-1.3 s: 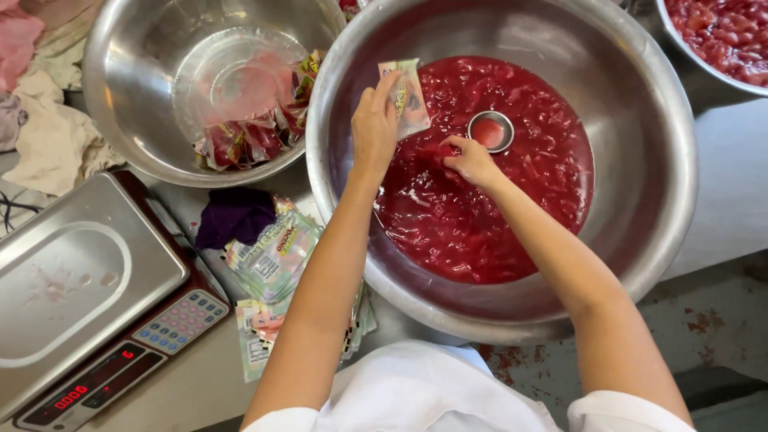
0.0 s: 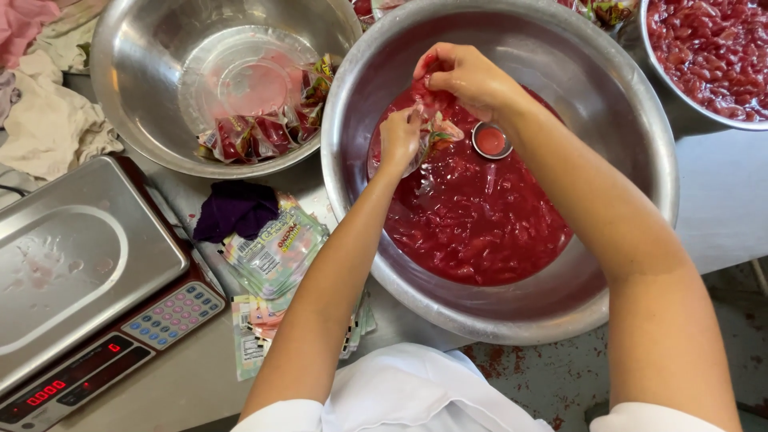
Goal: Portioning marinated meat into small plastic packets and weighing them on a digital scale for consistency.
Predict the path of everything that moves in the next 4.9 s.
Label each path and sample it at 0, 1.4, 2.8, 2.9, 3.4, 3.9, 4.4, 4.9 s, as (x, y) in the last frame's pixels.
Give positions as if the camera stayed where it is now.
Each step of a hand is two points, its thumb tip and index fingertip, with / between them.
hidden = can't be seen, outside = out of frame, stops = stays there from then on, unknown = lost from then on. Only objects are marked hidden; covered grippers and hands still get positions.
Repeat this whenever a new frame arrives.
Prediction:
printed plastic packet: (432, 130) (163, 141) (47, 263) (46, 257) (84, 236) (89, 236) (230, 149) (427, 155)
left hand: (417, 108)/(417, 121) (110, 103)/(131, 102) (93, 239)/(36, 234) (44, 238)/(40, 230) (47, 226)/(56, 223) (25, 224)/(41, 217) (205, 106)/(216, 105) (430, 120)/(433, 129)
right hand: (430, 85)/(420, 78) (437, 182)/(426, 177) (425, 145)/(419, 137) (426, 132)/(420, 126) (436, 132)/(425, 127) (392, 139)/(393, 132) (428, 113)/(421, 111) (453, 149)/(446, 131)

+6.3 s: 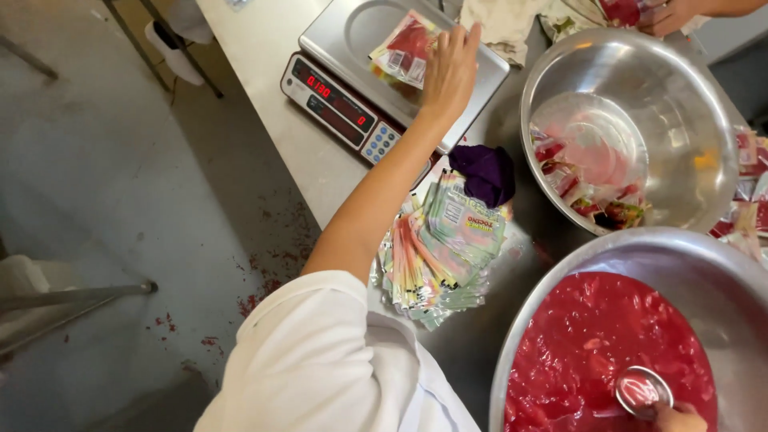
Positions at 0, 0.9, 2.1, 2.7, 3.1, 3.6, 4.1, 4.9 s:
printed plastic packet: (406, 52) (416, 54) (718, 275) (671, 344) (680, 287) (434, 51) (404, 39) (421, 55)
small metal measuring cup: (642, 391) (574, 313) (574, 313) (574, 313) (574, 313) (573, 310) (609, 320) hidden
left hand: (469, 63)/(477, 30) (429, 41)/(428, 29) (745, 241)/(723, 251) (681, 322)/(655, 323) (690, 259)/(694, 267) (447, 35)/(444, 43) (449, 65)/(451, 14) (444, 27)/(443, 34)
right hand: (660, 405)/(674, 403) (595, 347)/(611, 336) (629, 373)/(626, 354) (706, 355)/(717, 342) (687, 368)/(680, 360) (587, 316)/(591, 320) (613, 336)/(618, 340) (610, 340)/(612, 341)

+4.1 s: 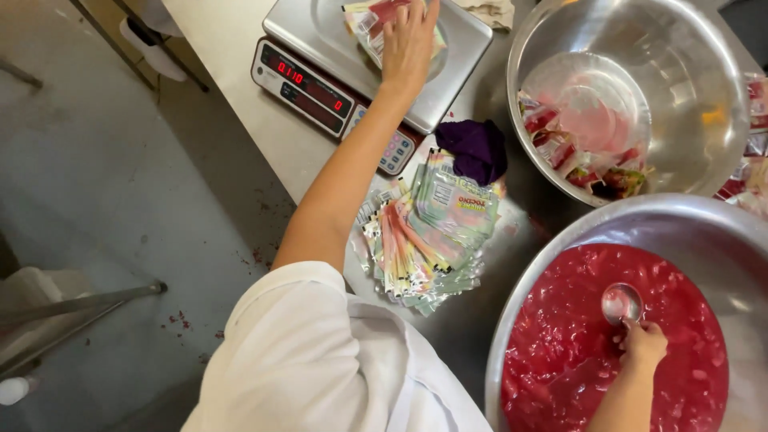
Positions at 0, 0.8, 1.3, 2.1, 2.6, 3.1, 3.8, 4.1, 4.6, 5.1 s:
printed plastic packet: (386, 26) (405, 41) (672, 258) (628, 296) (622, 292) (614, 297) (618, 294) (628, 311) (588, 159) (385, 23)
small metal measuring cup: (622, 305) hidden hidden (638, 345) (668, 339) (700, 330) (707, 339) (668, 334) (610, 327) (610, 327)
left hand: (438, 49)/outside (430, 7)/(429, 14) (720, 239)/(720, 238) (666, 285)/(668, 286) (659, 280)/(654, 281) (646, 281)/(644, 286) (645, 280)/(642, 286) (657, 295)/(651, 301) (601, 104)/(612, 112) outside/(384, 1)
right hand: (627, 320)/(632, 324) (624, 324)/(626, 324) (625, 338)/(624, 338) (638, 350)/(640, 347) (688, 362)/(686, 358) (733, 353)/(733, 349) (738, 370)/(746, 372) (623, 357)/(651, 334) (619, 196)/(621, 200) (404, 30)/outside

